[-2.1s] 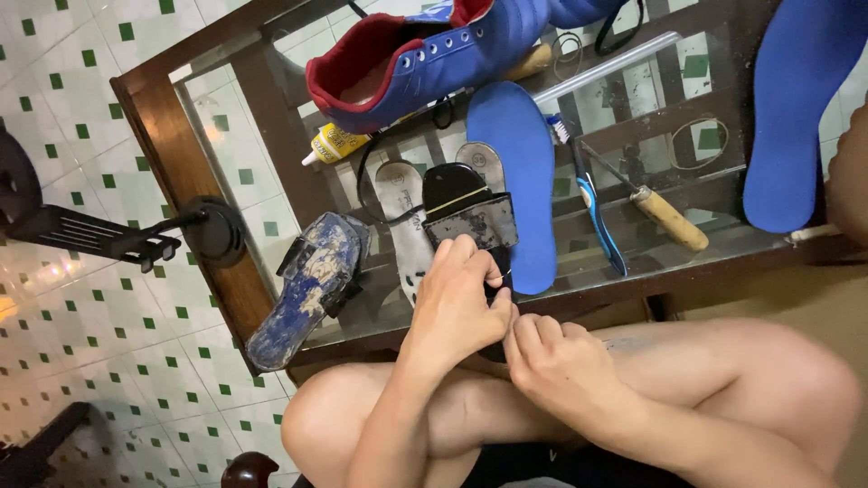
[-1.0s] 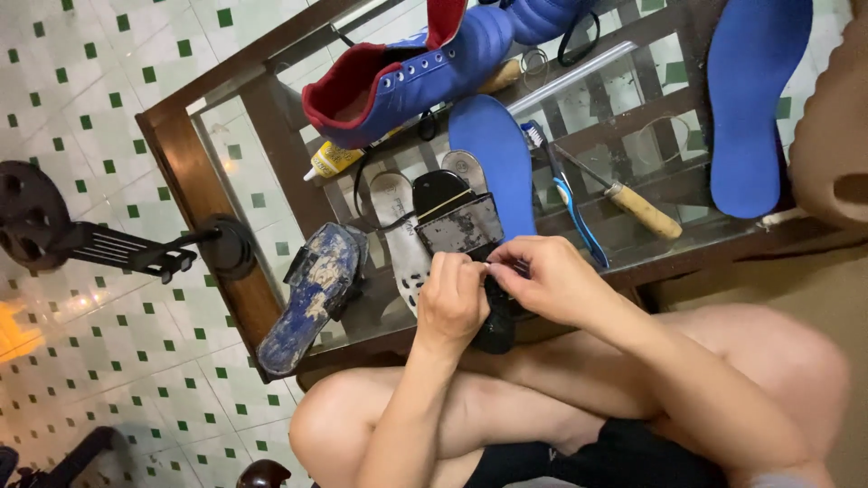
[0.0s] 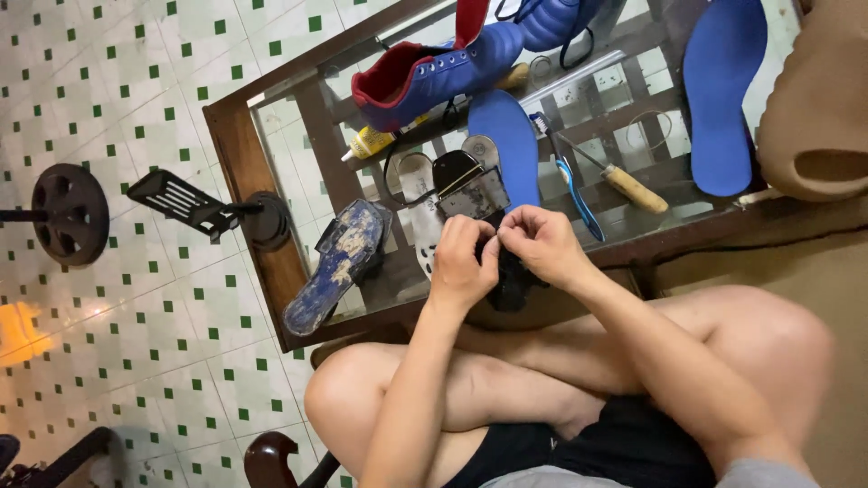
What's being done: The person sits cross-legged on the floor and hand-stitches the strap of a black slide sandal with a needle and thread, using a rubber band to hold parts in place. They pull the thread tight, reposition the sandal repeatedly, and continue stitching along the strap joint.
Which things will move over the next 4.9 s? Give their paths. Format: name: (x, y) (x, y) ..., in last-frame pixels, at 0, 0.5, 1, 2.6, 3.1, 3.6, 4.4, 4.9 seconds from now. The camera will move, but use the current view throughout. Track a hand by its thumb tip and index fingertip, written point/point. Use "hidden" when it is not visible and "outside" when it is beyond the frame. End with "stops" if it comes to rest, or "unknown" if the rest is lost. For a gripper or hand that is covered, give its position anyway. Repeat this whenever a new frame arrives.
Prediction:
black slide sandal with rubber bands: (480, 217) (483, 212) (490, 228) (558, 330) (557, 328) (553, 322) (483, 384) (483, 382)
black shoelace: (705, 249) (720, 268) (689, 275) (502, 337) (279, 374) (109, 402) (406, 417) (406, 417)
metal tweezers: hidden hidden hidden (634, 412) (631, 414) (632, 410) (571, 435) outside
left hand: (496, 237)/(492, 236) (498, 243)/(497, 237) (484, 234)/(489, 227) (457, 249)/(461, 248) unknown
right hand: (504, 234)/(502, 236) (513, 244)/(515, 240) (582, 460)/(578, 457) (595, 416)/(603, 399) (595, 420)/(603, 385) (596, 415)/(594, 390) (574, 458)/(566, 437) (539, 462)/(538, 455)

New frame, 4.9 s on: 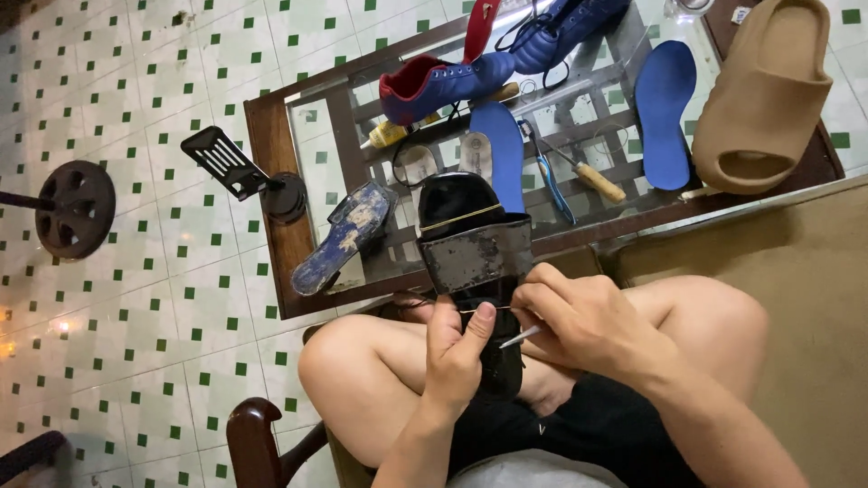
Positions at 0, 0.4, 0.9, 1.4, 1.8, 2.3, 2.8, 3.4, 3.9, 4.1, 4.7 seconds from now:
black slide sandal with rubber bands: (479, 278) (477, 282) (495, 279) (502, 286) (507, 284) (516, 281) (521, 290) (517, 292) (516, 288) (511, 256) (505, 129)
black shoelace: (416, 298) (416, 298) hidden hidden hidden hidden (473, 305) (476, 303) (475, 300) (521, 315) (508, 252)
metal tweezers: (522, 336) (554, 323) (550, 315) (553, 326) (557, 330) (563, 328) (570, 322) (565, 314) (567, 315) (568, 284) (552, 149)
left hand: (486, 312)/(485, 297) (481, 315)/(485, 298) (501, 314)/(488, 294) (503, 312)/(508, 295) (514, 311)/(516, 306) (523, 299)/(520, 337) (537, 338)/(543, 356) (531, 341)/(533, 361) (505, 340)/(486, 312) (503, 282)/(486, 265) (523, 135)/(515, 130)
right hand: (522, 323)/(522, 303) (526, 331)/(525, 314) (521, 325)/(514, 309) (532, 330)/(528, 331) (540, 333)/(534, 327) (546, 331)/(540, 318) (550, 328)/(554, 335) (549, 331)/(535, 316) (550, 328)/(541, 323) (551, 299)/(540, 294) (537, 165)/(528, 158)

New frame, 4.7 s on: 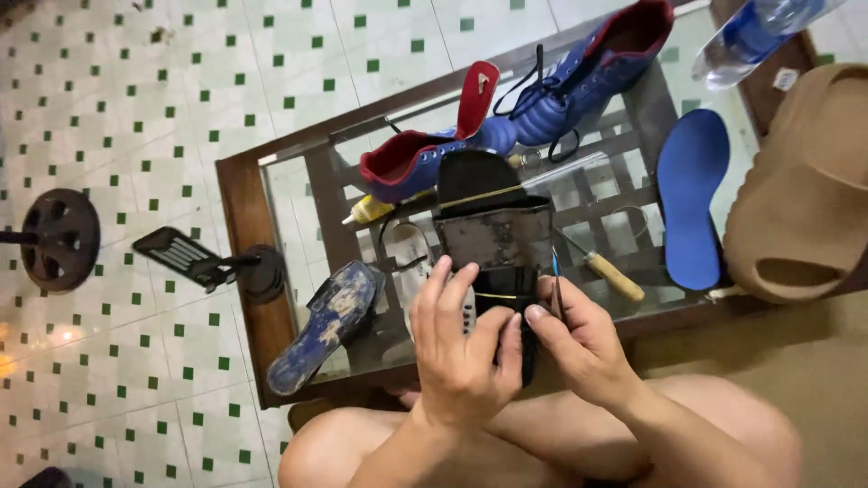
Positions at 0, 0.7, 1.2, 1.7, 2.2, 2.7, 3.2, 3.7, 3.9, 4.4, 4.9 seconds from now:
black slide sandal with rubber bands: (499, 264) (487, 264) (494, 273) (496, 274) (484, 279) (487, 279) (489, 278) (481, 283) (485, 282) (487, 282) (491, 274)
black shoelace: (501, 414) (489, 318) (486, 326) (490, 332) (494, 337) (498, 337) hidden hidden hidden hidden hidden
metal tweezers: (556, 298) (539, 294) (545, 288) (544, 291) (535, 308) (535, 309) (534, 304) (536, 299) (540, 297) (542, 295) (547, 302)
left hand: (516, 316)/(506, 311) (499, 302)/(491, 288) (508, 311)/(500, 291) (475, 288)/(445, 260) (480, 295)/(486, 286) (482, 300)/(489, 287) (483, 301)/(483, 302) (498, 318)/(485, 318) (499, 322)/(485, 316) (495, 313)/(483, 314) (497, 297)/(480, 307)
right hand: (538, 318)/(526, 305) (525, 302)/(515, 296) (524, 303)/(521, 304) (521, 312)/(513, 298) (512, 326)/(515, 318) (513, 325)/(522, 324) (513, 321)/(514, 312) (515, 319)/(511, 307) (516, 321)/(509, 307) (516, 321)/(518, 313) (536, 333)/(538, 306)

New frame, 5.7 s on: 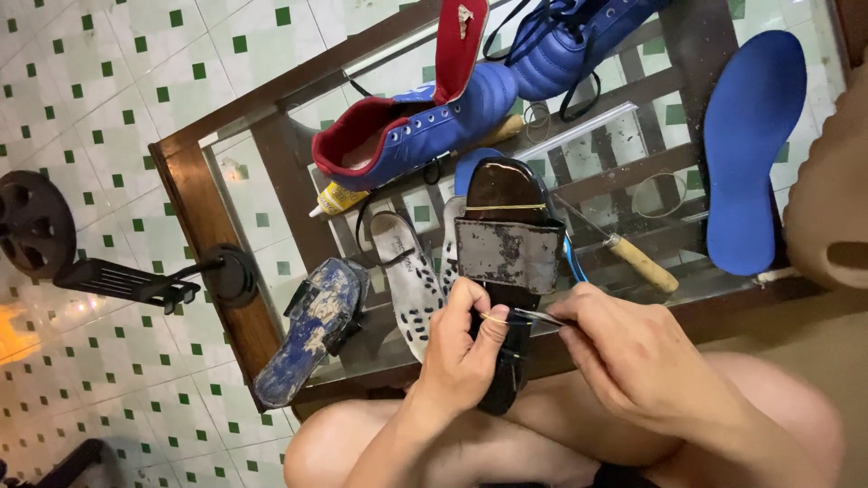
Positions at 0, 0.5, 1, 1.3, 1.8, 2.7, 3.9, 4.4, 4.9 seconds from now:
black slide sandal with rubber bands: (507, 281) (494, 277) (489, 280) (488, 280) (498, 279) (502, 403) (460, 443) (282, 381) (256, 432)
black shoelace: (513, 352) (509, 351) (513, 351) (516, 349) (523, 347) outside hidden hidden outside
metal tweezers: (540, 317) (534, 315) (546, 314) (552, 318) (540, 314) (529, 480) hidden hidden hidden
left hand: (503, 310)/(487, 318) (495, 313)/(479, 318) (498, 320)/(479, 325) (500, 318)/(484, 324) (510, 322)/(492, 327) (507, 469)/(483, 476) (484, 479)/(477, 477) (344, 395)/(343, 415) (327, 443)/(325, 479)
right hand: (572, 336)/(558, 317) (553, 330)/(544, 313) (577, 336)/(562, 316) (580, 344)/(564, 321) (567, 338)/(557, 317) (595, 478)/(569, 483) unknown

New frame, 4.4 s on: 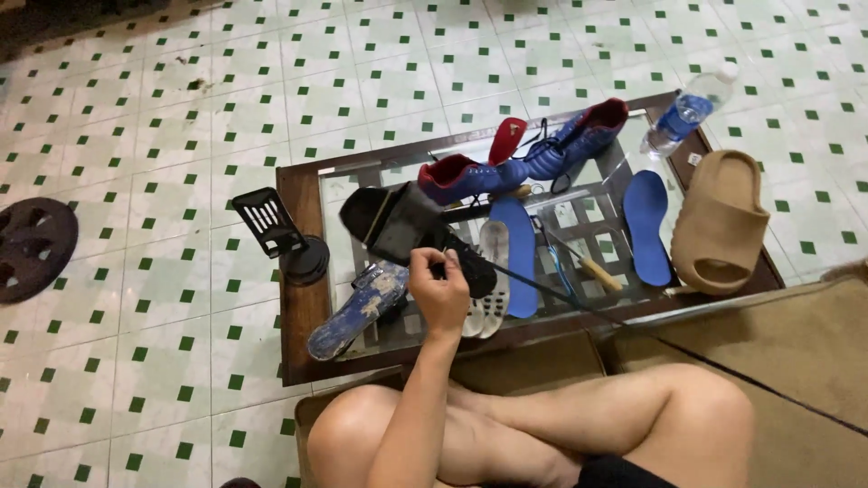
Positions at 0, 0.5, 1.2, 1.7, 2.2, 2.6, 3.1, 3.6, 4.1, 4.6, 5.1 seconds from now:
black slide sandal with rubber bands: (418, 237) (420, 236) (450, 238) (455, 240) (450, 236) (474, 247) (480, 257) (478, 254) (492, 266) (504, 272) (493, 265)
black shoelace: hidden (503, 398) (505, 374) (512, 372) (513, 372) (490, 357) (533, 371) (537, 366) (544, 364) (542, 364) (546, 355)
metal tweezers: hidden hidden hidden (517, 282) (507, 329) (498, 370) (538, 303) (538, 306) (538, 334) (526, 336) (532, 326)
left hand: (448, 254)/(446, 264) (455, 249)/(452, 266) (474, 274)/(475, 281) (477, 275)/(480, 279) (482, 273)/(471, 276) (488, 297)/(475, 288) (500, 294)/(483, 303) (498, 295)/(479, 303) (491, 314)/(483, 304) (494, 319)/(486, 308) (491, 313)/(481, 303)

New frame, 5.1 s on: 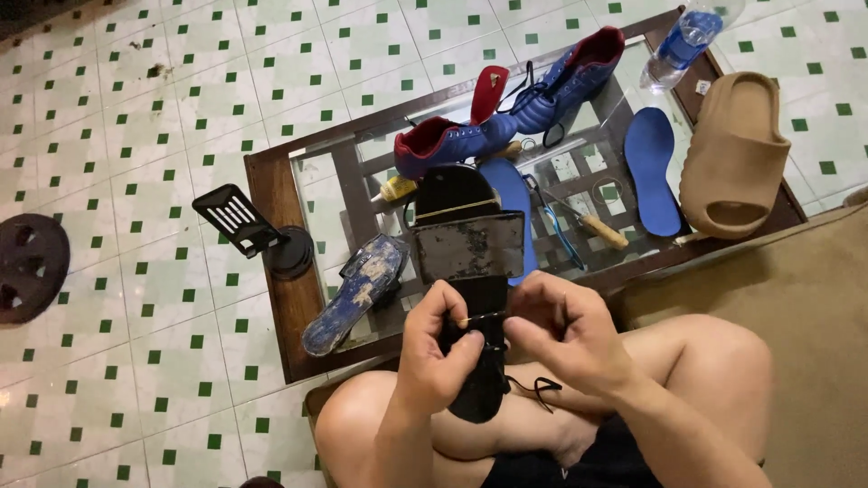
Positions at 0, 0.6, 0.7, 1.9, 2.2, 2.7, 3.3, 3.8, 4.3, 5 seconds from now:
black slide sandal with rubber bands: (471, 282) (459, 270) (462, 271) (509, 237) (516, 225) (509, 223) (506, 222) (505, 223) (518, 219) (530, 214)
black shoelace: (538, 389) (541, 384) (544, 382) (571, 320) (569, 300) (562, 285) (559, 284) (560, 289) (564, 275) (568, 280)
metal tweezers: (517, 362) (526, 344) (521, 348) (562, 288) (555, 259) (560, 243) (555, 246) (576, 234) (565, 234) (570, 226)
left hand: (473, 339)/(459, 331) (485, 339)/(482, 330) (484, 340)/(480, 332) (522, 284)/(517, 275) (528, 261)/(522, 259) (521, 255)/(516, 253) (519, 254)/(517, 251) (516, 253)/(510, 254) (539, 239)/(520, 221) (547, 249)/(545, 246)
right hand: (516, 329)/(516, 319) (515, 322)/(506, 303) (521, 328)/(509, 306) (544, 272)/(540, 259) (555, 257)/(549, 240) (544, 237)/(544, 226) (538, 241)/(535, 229) (552, 240)/(545, 237) (538, 234)/(539, 239) (545, 226)/(546, 230)

